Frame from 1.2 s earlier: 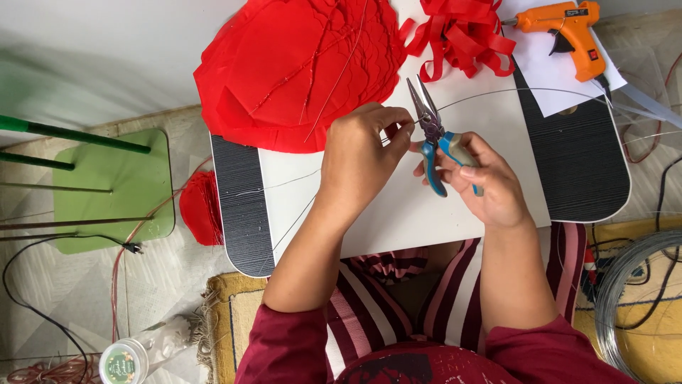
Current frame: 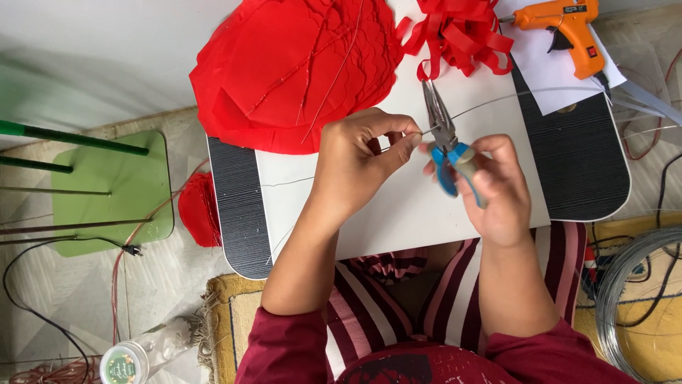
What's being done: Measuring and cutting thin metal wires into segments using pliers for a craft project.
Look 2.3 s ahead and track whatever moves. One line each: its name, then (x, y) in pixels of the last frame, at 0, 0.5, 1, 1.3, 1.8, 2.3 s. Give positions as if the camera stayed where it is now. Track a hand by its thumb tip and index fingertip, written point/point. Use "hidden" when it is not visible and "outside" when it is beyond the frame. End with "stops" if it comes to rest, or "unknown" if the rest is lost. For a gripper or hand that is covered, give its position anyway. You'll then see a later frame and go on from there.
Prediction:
blue-handled needle-nose pliers: (447, 139) (470, 181) (473, 199) (477, 208) stops
long thin metal wire: (474, 108) (536, 194) (519, 221) (526, 222) (526, 222) (529, 216)
left hand: (411, 138)/(415, 135) (431, 167)/(438, 166) (428, 191)/(431, 177) (429, 197)/(429, 183) (430, 197)/(430, 184) (431, 193)/(433, 179)
right hand: (474, 175)/(473, 149) (465, 193)/(492, 190) (473, 212)/(495, 201) (465, 224)/(499, 214) (468, 224)/(502, 212) (470, 228)/(529, 194)

